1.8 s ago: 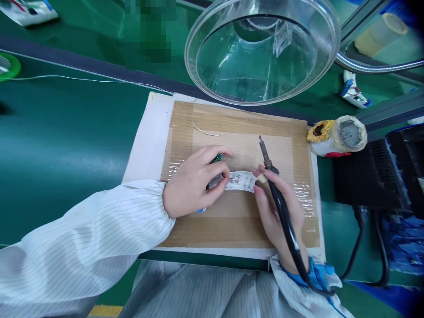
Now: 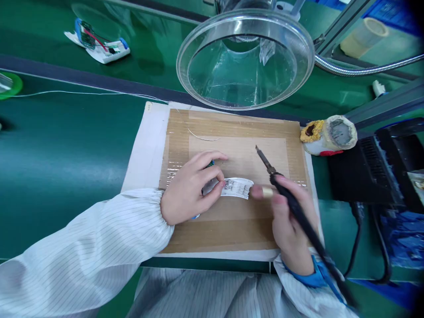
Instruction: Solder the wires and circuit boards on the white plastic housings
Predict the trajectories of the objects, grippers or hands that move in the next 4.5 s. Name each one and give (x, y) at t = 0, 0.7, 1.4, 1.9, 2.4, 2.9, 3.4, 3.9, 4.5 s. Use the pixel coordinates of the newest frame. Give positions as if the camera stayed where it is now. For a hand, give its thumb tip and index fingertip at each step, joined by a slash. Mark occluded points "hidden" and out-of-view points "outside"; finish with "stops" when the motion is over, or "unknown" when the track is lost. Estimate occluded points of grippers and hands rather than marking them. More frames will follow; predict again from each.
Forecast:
black soldering iron: (289, 198) (281, 192) (275, 187) (284, 209) (267, 205) (273, 194) (308, 203) (304, 213) (296, 223)
white plastic housing with circuit boards: (223, 187) hidden outside stops
white plastic housing with circuit boards: (99, 44) (99, 44) (187, 144) (235, 198) (223, 195) (213, 188) (213, 188) (218, 189) (221, 188)
thin silver solder wire: (156, 99) (156, 99) (156, 99) (156, 99) (156, 99) (136, 96) (135, 97) (148, 140) (156, 135)
left hand: (221, 180)/(222, 188) outside unknown

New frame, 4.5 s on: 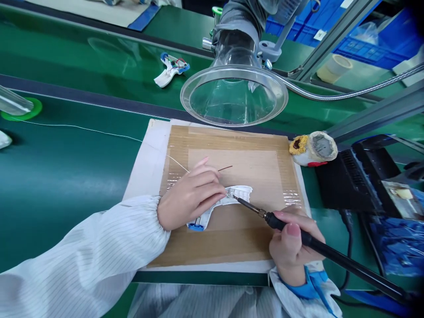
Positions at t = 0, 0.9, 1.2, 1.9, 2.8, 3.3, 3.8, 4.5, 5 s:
black soldering iron: (288, 230) (281, 226) (286, 224) (281, 230) (284, 216) (285, 209) (280, 218) stops
white plastic housing with circuit boards: (219, 199) (218, 199) (218, 198) (215, 198) (214, 189) (220, 194) stops
thin silver solder wire: (159, 149) (159, 148) (161, 147) (156, 129) (161, 104) stops
left hand: (222, 192)/(223, 197) (222, 188)/(222, 194) (223, 187)/(223, 191) (213, 168)/(216, 171) (214, 184)/(210, 188) (216, 186)/(219, 194) (219, 187)/(219, 196) stops
right hand: (285, 221)/(268, 217) (272, 217)/(261, 215) (282, 218)/(268, 213) (270, 218)/(261, 215) unknown

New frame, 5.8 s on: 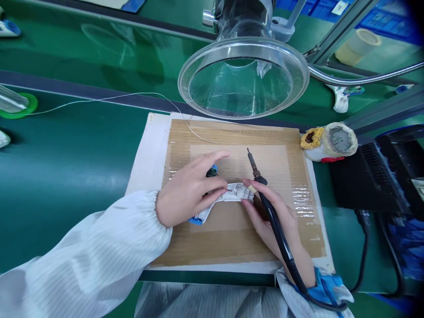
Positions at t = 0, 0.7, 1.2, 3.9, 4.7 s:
black soldering iron: (268, 205) (295, 223) (290, 222) (290, 207) (276, 206)
white plastic housing with circuit boards: (224, 193) (224, 194) (224, 193) hidden (95, 5)
white plastic housing with circuit boards: (8, 28) (8, 28) (8, 28) hidden (222, 207)
right hand: (245, 199)/(247, 180) (298, 222)/(277, 207) (289, 218)/(271, 210) (260, 206)/(274, 193) (246, 198)/(251, 177)

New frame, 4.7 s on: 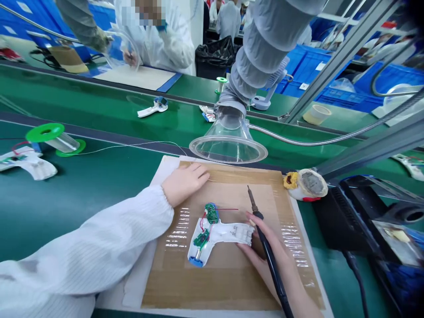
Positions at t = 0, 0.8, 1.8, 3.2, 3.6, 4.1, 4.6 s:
black soldering iron: (266, 243) (283, 265) (281, 262) (275, 244) (278, 262) (285, 258) (280, 262)
white plastic housing with circuit boards: (215, 235) (219, 231) (218, 230) (223, 226) stops
thin silver solder wire: (174, 144) (173, 182) (174, 180) (181, 158) stops
left hand: (206, 177)/(207, 183) (219, 222)/(221, 227) (224, 218)/(224, 222) (224, 221)/(224, 229) stops
right hand: (240, 234)/(244, 213) (273, 253)/(263, 251) (272, 251)/(262, 248) (259, 237)/(255, 223) (275, 252)/(261, 248) (291, 254)/(272, 245) (281, 255)/(266, 248)

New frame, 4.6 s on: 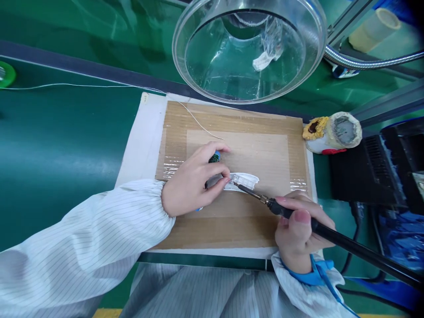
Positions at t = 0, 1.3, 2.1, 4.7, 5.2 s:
black soldering iron: (293, 216) (269, 196) (305, 202) hidden hidden
right hand: (295, 209)/(275, 201) (250, 189)/(250, 175) (294, 197)/(281, 185) unknown

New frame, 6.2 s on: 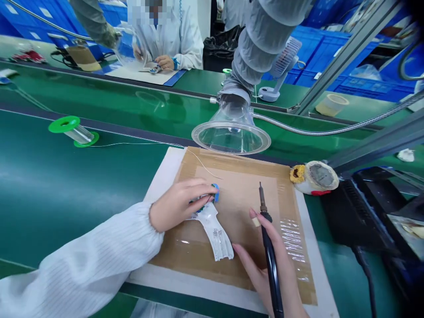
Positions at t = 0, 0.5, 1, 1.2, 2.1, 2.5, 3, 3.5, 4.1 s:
black soldering iron: (268, 243) (257, 227) (244, 239) (240, 242) (247, 243) (244, 233) (239, 241) stops
white plastic housing with circuit boards: (212, 225) (198, 234) (210, 216) (211, 218) (212, 219) (210, 217) (210, 215) stops
left hand: (210, 195)/(218, 194) (221, 203)/(225, 210) (208, 237)/(213, 242) (203, 248)/(211, 247) (209, 240)/(214, 248) (202, 236)/(208, 240) (205, 237)/(210, 241) (207, 236)/(210, 237) (208, 234)/(210, 240)
right hand: (238, 242)/(253, 215) (226, 232)/(243, 203) (222, 238)/(228, 212) (218, 243)/(220, 217) (220, 250)/(232, 218) (214, 242)/(231, 211) (216, 239)/(225, 215) (217, 238)/(225, 213) (216, 240)/(223, 216)

